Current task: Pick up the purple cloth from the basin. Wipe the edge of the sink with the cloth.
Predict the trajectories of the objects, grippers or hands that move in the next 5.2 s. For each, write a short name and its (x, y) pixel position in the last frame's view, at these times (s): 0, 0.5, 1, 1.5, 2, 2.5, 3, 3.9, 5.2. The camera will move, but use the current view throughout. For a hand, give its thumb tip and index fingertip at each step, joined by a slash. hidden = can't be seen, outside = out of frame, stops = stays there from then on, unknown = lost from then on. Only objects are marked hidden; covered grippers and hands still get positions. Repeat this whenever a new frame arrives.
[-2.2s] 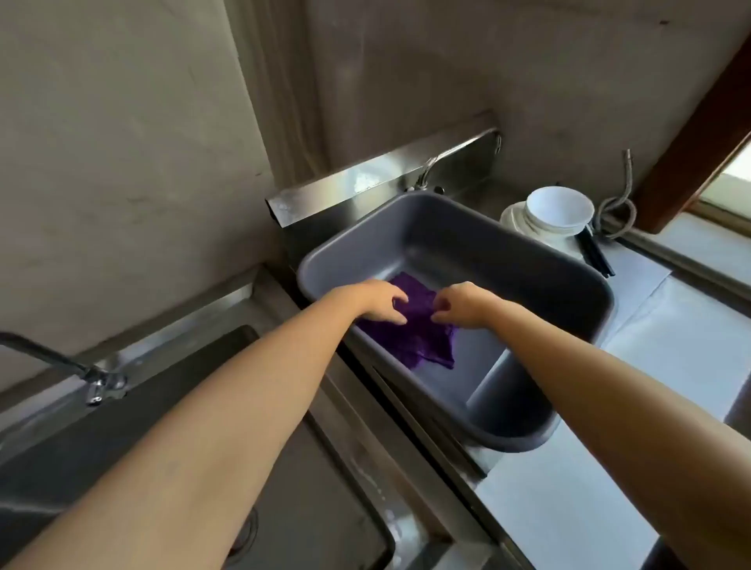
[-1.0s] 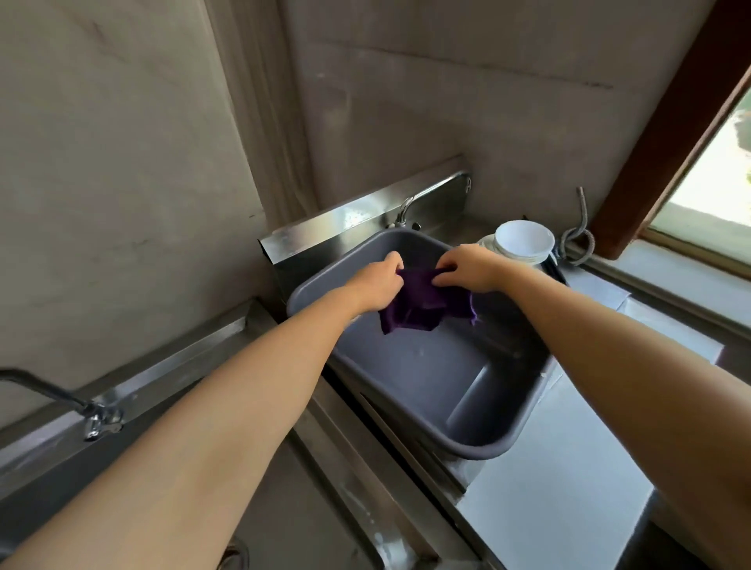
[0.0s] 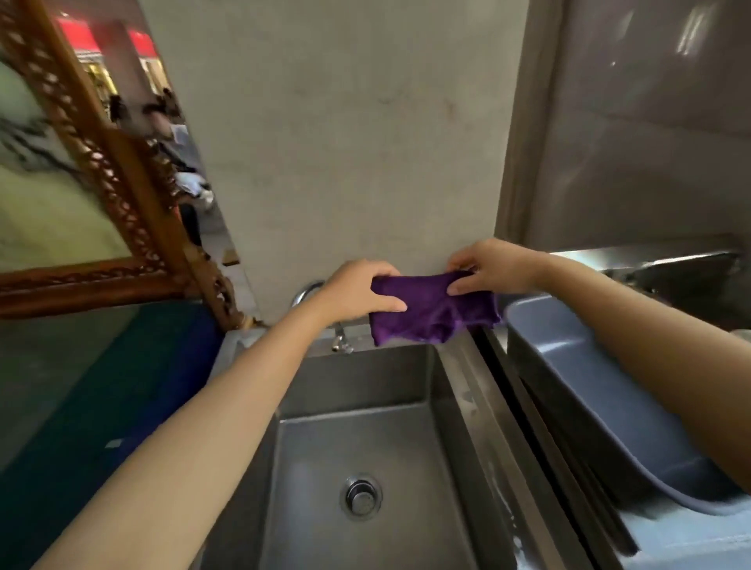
purple cloth: (431, 307) (237, 376) (214, 426) (213, 412) (239, 390) (248, 371) (267, 357) (256, 357) (258, 353)
left hand: (405, 308)/(405, 287) (211, 382)/(213, 358) (202, 427)/(200, 423) (202, 418)/(202, 419) (214, 414)/(208, 402) (226, 384)/(218, 375) (233, 373)/(222, 362) stops
right hand: (447, 288)/(446, 287) (248, 355)/(250, 350) (229, 400)/(227, 394) (213, 400)/(212, 386) (231, 393)/(233, 374) (235, 373)/(242, 356) (272, 352)/(268, 347) (247, 358)/(240, 349) (249, 357)/(245, 348)

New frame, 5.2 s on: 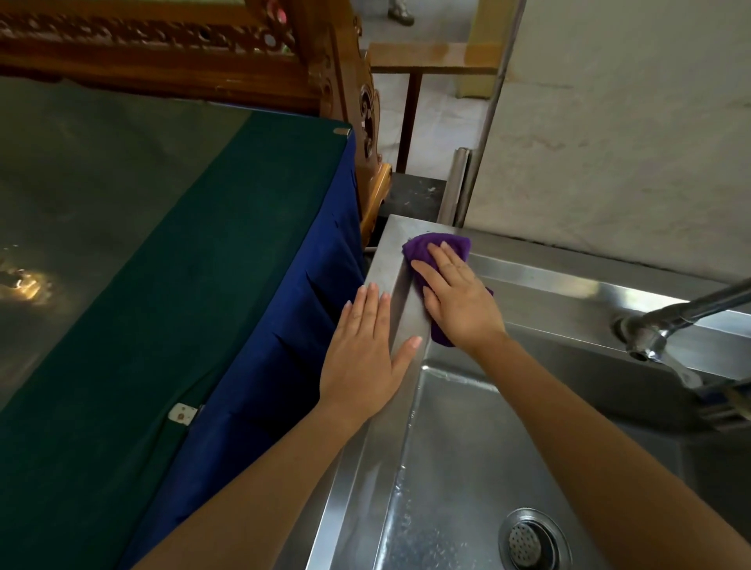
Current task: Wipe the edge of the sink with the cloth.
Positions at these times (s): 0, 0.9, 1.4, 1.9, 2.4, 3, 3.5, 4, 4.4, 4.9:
purple cloth: (444, 280) (388, 326) (360, 431) outside outside outside outside outside outside outside
left hand: (416, 334)/(381, 286) (384, 394)/(363, 343) (345, 494)/(335, 422) outside outside outside outside outside outside outside
right hand: (426, 285)/(420, 259) (377, 316)/(362, 285) (348, 427)/(334, 380) outside/(276, 534) outside/(269, 555) outside/(316, 539) outside outside outside outside

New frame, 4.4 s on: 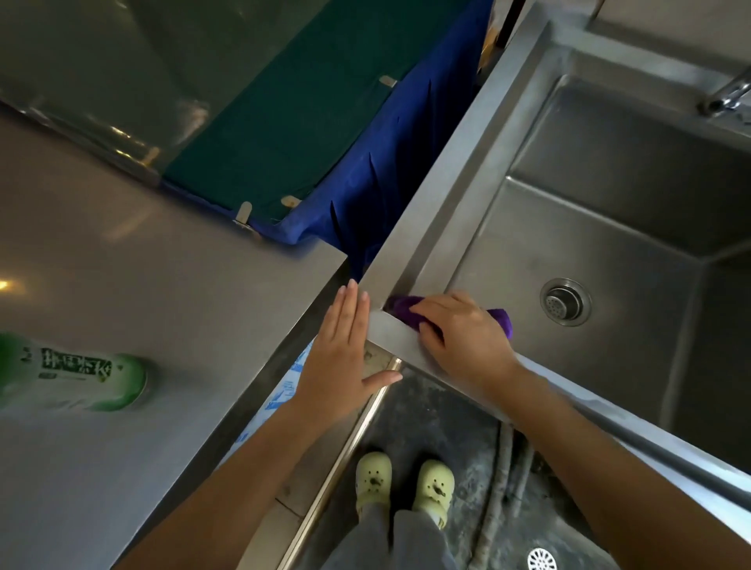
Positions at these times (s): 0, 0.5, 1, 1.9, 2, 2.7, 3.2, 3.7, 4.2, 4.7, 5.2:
purple cloth: (448, 320) (454, 310) (458, 284) (526, 156) (526, 156) (543, 121) (523, 138) (474, 246) (491, 331) (594, 416) (516, 377)
left hand: (405, 371)/(365, 297) (415, 334)/(372, 293) (420, 316)/(386, 271) (460, 238)/(430, 200) (470, 215)/(441, 178) (486, 188)/(454, 154) (485, 193)/(457, 151) (428, 289)/(402, 251) (423, 331)/(403, 290) (432, 339)/(414, 299) (460, 347)/(443, 306)
right hand: (425, 320)/(413, 313) (431, 306)/(417, 304) (440, 290)/(432, 288) (513, 150)/(501, 143) (510, 150)/(503, 144) (538, 104)/(526, 102) (521, 118)/(512, 105) (464, 244)/(447, 238) (465, 335)/(437, 325) (555, 386)/(537, 364) (482, 352)/(479, 356)

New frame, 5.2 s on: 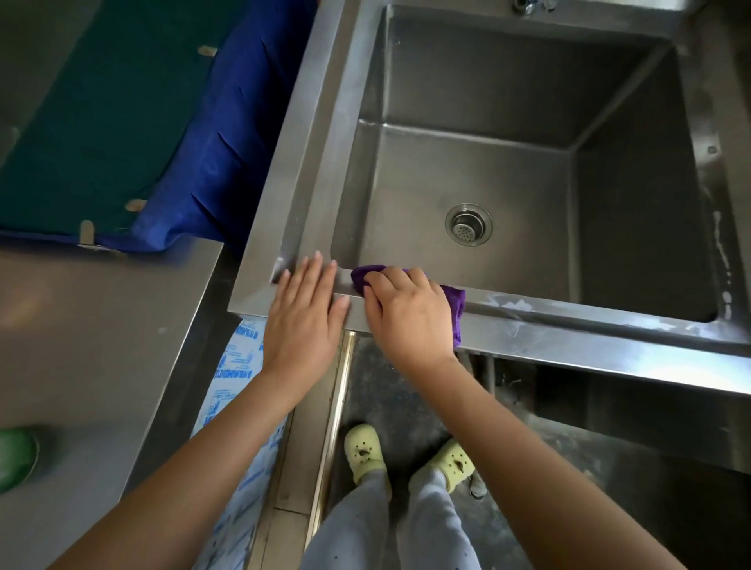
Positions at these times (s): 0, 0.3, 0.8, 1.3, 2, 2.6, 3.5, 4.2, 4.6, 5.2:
purple cloth: (413, 300) (517, 318) (646, 349) (550, 332) outside (681, 324) (730, 340) outside (749, 283) outside
left hand: (349, 290)/(330, 259) (442, 301)/(419, 274) (503, 309)/(480, 272) (488, 309)/(465, 287) (556, 314)/(534, 280) (565, 320)/(533, 293) (644, 329)/(627, 290) (673, 338)/(637, 299) (655, 339)/(616, 309) (669, 340)/(629, 304)
right hand: (374, 288)/(378, 294) (484, 304)/(486, 314) (619, 319)/(608, 328) (517, 312)/(515, 323) outside (717, 330)/(715, 313) (708, 343)/(692, 325) (732, 343)/(716, 327) (713, 287)/(704, 263) (726, 304)/(716, 276)

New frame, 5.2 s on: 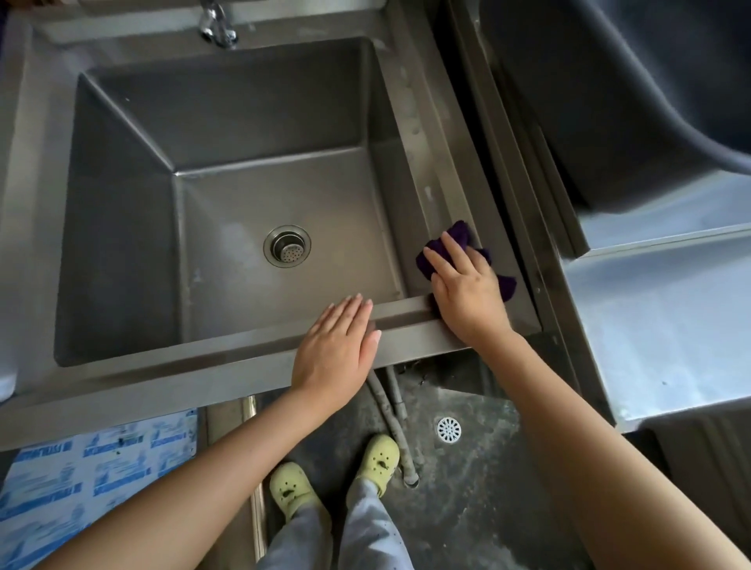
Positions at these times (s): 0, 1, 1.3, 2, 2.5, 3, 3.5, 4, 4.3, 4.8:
purple cloth: (462, 263) (429, 163) (418, 124) (400, 61) (389, 32) (379, 15) (370, 34) outside (340, 12) (325, 18)
left hand: (376, 329)/(366, 298) (434, 175)/(430, 146) (424, 132)/(419, 106) (403, 66)/(403, 55) (395, 34)/(392, 28) (389, 18)/(389, 6) (371, 37)/(377, 30) outside outside (319, 36)/(326, 15)
right hand: (436, 272)/(429, 247) (443, 184)/(463, 154) (441, 154)/(451, 121) (414, 85)/(430, 51) (407, 48)/(420, 16) (403, 29)/outside (390, 49)/(383, 19) outside (344, 17)/(341, 25) (322, 6)/(319, 5)

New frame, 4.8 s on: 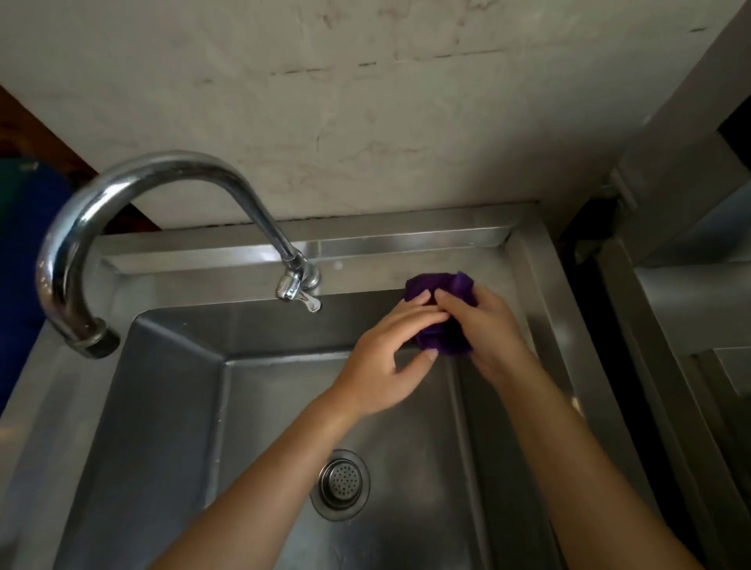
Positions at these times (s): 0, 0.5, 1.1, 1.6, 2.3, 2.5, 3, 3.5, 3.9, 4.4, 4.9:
purple cloth: (441, 310) (385, 245) (305, 252) (343, 260) (352, 272) (401, 269) (327, 270) (370, 276) (365, 272) (476, 283) (483, 257)
left hand: (433, 344)/(444, 310) (296, 287)/(268, 269) (271, 193)/(278, 214) (269, 189)/(275, 205) (278, 194)/(280, 214) (273, 192)/(275, 215) (280, 196)/(280, 219) (279, 196)/(281, 219) (276, 192)/(282, 214) (281, 266)/(260, 240) (420, 300)/(409, 258)
right hand: (438, 291)/(433, 284) (388, 247)/(381, 214) (312, 252)/(281, 246) (352, 272)/(334, 247) (347, 296)/(351, 268) (392, 283)/(400, 257) (315, 267)/(302, 244) (355, 264)/(353, 246) (358, 269)/(350, 248) (476, 270)/(480, 264) (478, 256)/(482, 230)

